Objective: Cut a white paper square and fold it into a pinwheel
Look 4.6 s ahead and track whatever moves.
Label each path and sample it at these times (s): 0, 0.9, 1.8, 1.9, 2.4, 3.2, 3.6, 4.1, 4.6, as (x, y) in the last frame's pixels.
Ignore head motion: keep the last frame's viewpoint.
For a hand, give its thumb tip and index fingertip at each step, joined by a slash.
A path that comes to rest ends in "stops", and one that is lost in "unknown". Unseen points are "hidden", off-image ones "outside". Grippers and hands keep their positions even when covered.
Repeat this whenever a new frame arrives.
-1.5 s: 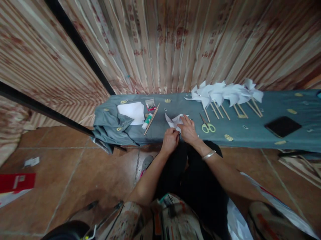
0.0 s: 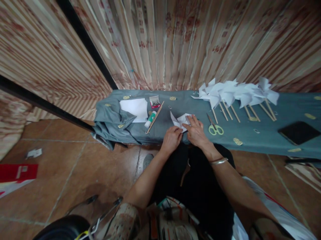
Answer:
white folded paper pinwheel: (181, 122) (179, 123) (171, 120) (172, 120) (172, 119) (173, 121) stops
left hand: (181, 134)/(184, 132) (172, 117)/(177, 121) (175, 120)/(171, 117) (175, 120)/(171, 117) (173, 119)/(169, 116) (175, 122)/(171, 119) stops
right hand: (189, 131)/(182, 125) (188, 128)/(180, 124) (180, 130)/(172, 120) (180, 129)/(172, 120) (182, 121)/(180, 113) (173, 122)/(175, 113) (175, 122)/(176, 114) (175, 122)/(176, 115) (174, 122)/(176, 117)

